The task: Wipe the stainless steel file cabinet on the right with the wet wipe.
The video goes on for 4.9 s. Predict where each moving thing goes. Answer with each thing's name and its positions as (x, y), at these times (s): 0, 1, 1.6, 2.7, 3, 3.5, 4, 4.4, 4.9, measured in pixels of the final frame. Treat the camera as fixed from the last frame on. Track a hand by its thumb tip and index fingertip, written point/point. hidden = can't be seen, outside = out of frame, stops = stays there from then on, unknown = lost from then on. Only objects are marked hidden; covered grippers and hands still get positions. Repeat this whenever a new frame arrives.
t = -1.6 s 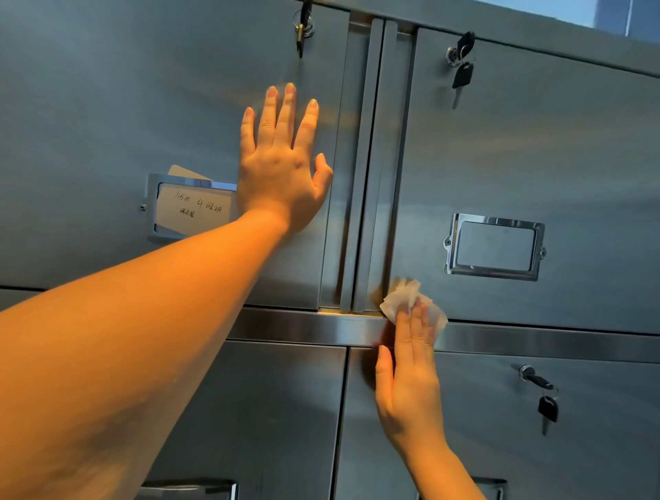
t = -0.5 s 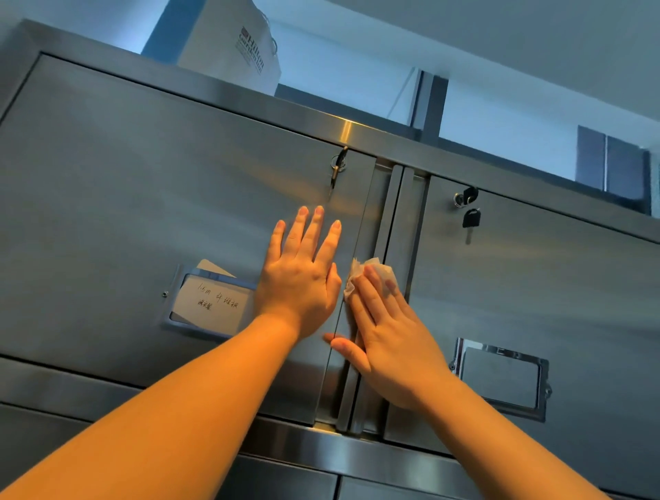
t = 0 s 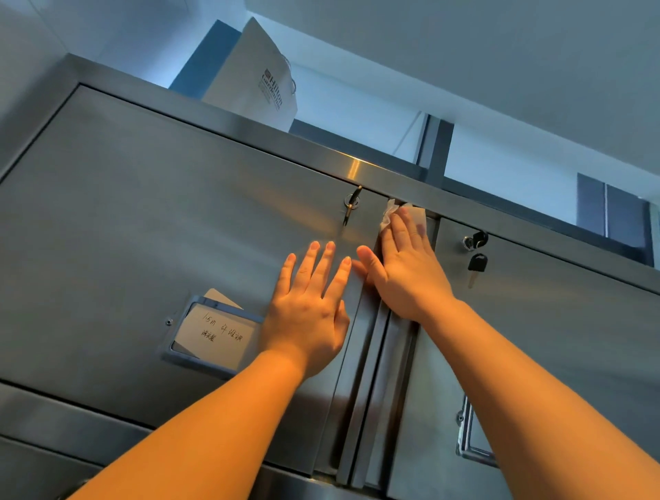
white wet wipe: (403, 216) (393, 254) (386, 261) (390, 272) (348, 438) (387, 295) (355, 414) (398, 248) (366, 365)
left hand: (340, 300)/(341, 260) (342, 300)/(340, 262) (339, 299)/(339, 259) (340, 299)/(339, 258) (337, 302)/(340, 261) (294, 442)/(307, 378) (297, 465)/(300, 404) stops
right hand: (357, 245)/(384, 215) (355, 296)/(372, 249) (370, 304)/(378, 265) (358, 320)/(371, 271) outside/(326, 444) (337, 321)/(369, 290) (290, 471)/(333, 409) (353, 271)/(382, 244) (305, 418)/(345, 362)

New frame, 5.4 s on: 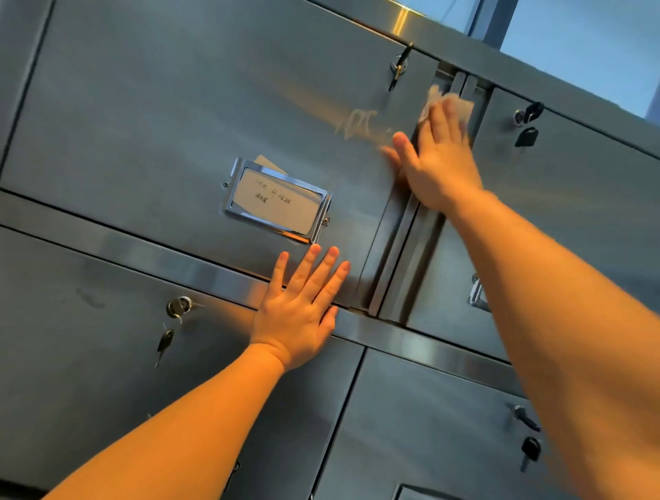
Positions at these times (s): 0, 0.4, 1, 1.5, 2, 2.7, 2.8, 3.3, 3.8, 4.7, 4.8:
white wet wipe: (447, 106) (408, 208) (378, 288) (376, 294) (364, 345) outside outside outside outside outside outside
left hand: (332, 302)/(340, 260) (332, 302)/(341, 259) (333, 301)/(340, 260) (332, 302)/(340, 261) (331, 311)/(339, 264) outside outside outside outside outside outside
right hand: (397, 138)/(431, 108) (357, 241)/(392, 210) (358, 317)/(363, 293) (382, 317)/(381, 304) (380, 381)/(377, 360) outside outside outside outside outside outside

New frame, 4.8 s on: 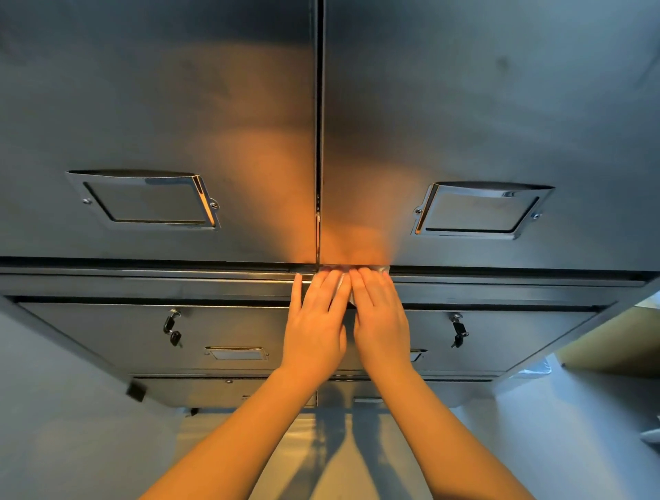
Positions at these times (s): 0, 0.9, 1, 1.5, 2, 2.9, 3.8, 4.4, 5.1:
white wet wipe: (375, 271) (342, 269) (335, 269) (463, 279) (349, 279) (445, 282) (548, 278) (500, 282) (497, 282)
left hand: (330, 319)/(342, 275) (331, 315)/(333, 276) (322, 316)/(326, 276) (445, 322)/(453, 277) (332, 333)/(327, 278) (349, 323)/(340, 269) (372, 311)/(344, 264) (364, 318)/(345, 267) (361, 322)/(343, 271)
right hand: (352, 292)/(352, 270) (351, 284)/(346, 274) (343, 281)/(337, 276) (480, 293)/(467, 277) (364, 296)/(362, 279) (462, 287)/(457, 286) (570, 285)/(563, 282) (518, 296)/(518, 286) (519, 297)/(518, 288)

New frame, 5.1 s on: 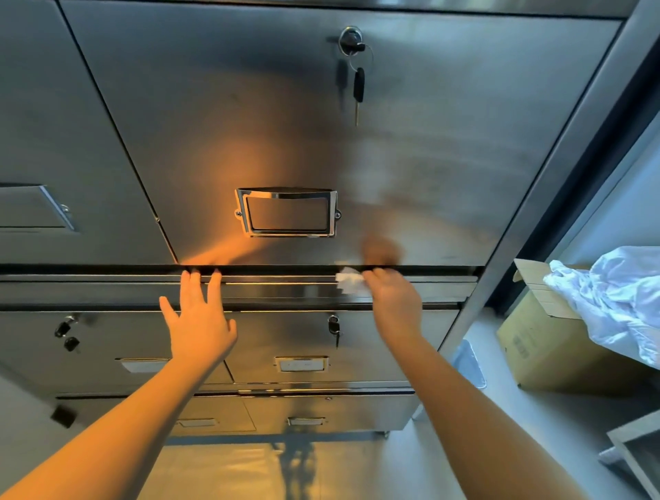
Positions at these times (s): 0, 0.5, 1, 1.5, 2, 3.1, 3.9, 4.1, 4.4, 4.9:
white wet wipe: (353, 280) (432, 278) (441, 279) (441, 279) (322, 280) (239, 281) (143, 273) (130, 275) (86, 277) (21, 279)
left hand: (233, 320)/(214, 273) (234, 322)/(214, 275) (231, 321)/(214, 276) (229, 320)/(214, 275) (228, 315)/(213, 268) (216, 321)/(203, 269) (56, 348)/(53, 293) (21, 341)/(10, 287) outside (4, 314)/(3, 265)
right hand: (372, 293)/(370, 284) (445, 287)/(436, 282) (459, 287)/(449, 282) (461, 287)/(453, 277) (340, 288)/(331, 280) (250, 281)/(249, 278) (148, 274)/(156, 270) (134, 283)/(141, 273) (96, 293)/(94, 279) (41, 302)/(29, 286)

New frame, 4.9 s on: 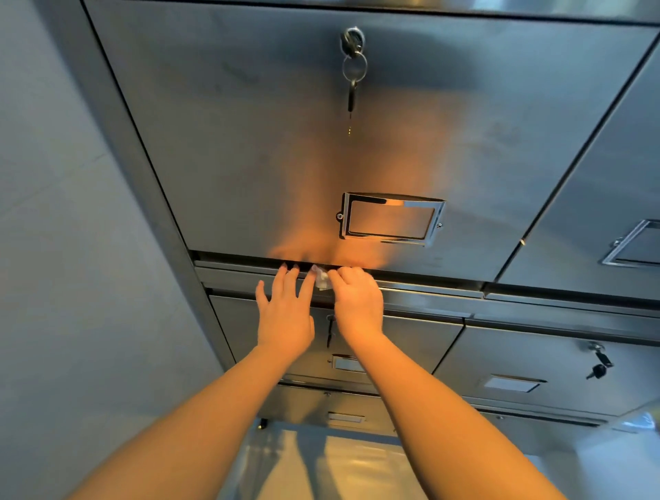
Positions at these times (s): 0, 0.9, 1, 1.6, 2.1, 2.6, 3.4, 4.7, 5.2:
white wet wipe: (323, 278) (316, 275) (323, 276) (319, 276) (308, 277) (308, 273) (303, 272) (232, 268) (323, 272)
left hand: (306, 310)/(310, 264) (315, 319)/(310, 265) (312, 318)/(309, 266) (314, 319)/(306, 264) (314, 302)/(321, 276) (322, 287)/(327, 275) (321, 278)/(324, 282) (231, 270)/(236, 267) (340, 280)/(339, 285)
right hand: (338, 302)/(334, 287) (314, 294)/(315, 288) (339, 297)/(334, 288) (328, 300)/(324, 289) (356, 301)/(353, 279) (358, 302)/(353, 278) (361, 304)/(355, 278) (356, 303)/(355, 278) (358, 288)/(354, 283)

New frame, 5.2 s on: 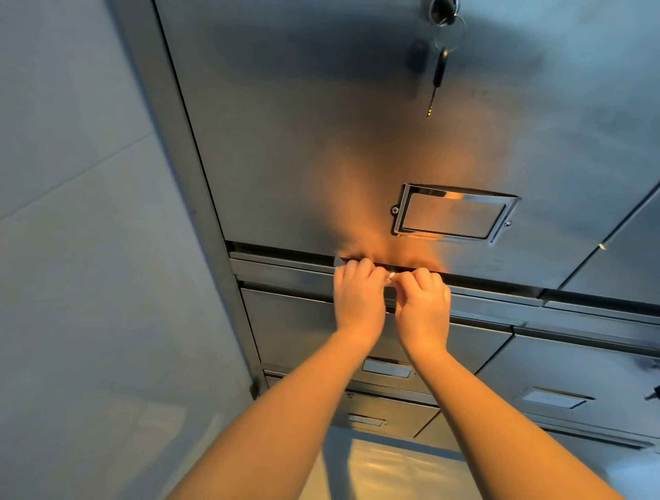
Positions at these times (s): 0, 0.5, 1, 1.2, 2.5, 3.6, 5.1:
white wet wipe: (365, 270) (258, 256) (311, 266) (260, 261) (321, 292) (276, 320) (315, 307)
left hand: (383, 279)/(382, 284) (274, 268)/(281, 268) (311, 272)/(317, 270) (246, 268)/(256, 262) (309, 284)/(318, 280) (248, 331)/(251, 311) (294, 334)/(302, 293)
right hand: (401, 288)/(398, 283) (391, 283)/(396, 280) (392, 281)/(398, 281) (392, 281)/(397, 280) (380, 306)/(383, 281) (294, 327)/(285, 317) (335, 340)/(332, 303)

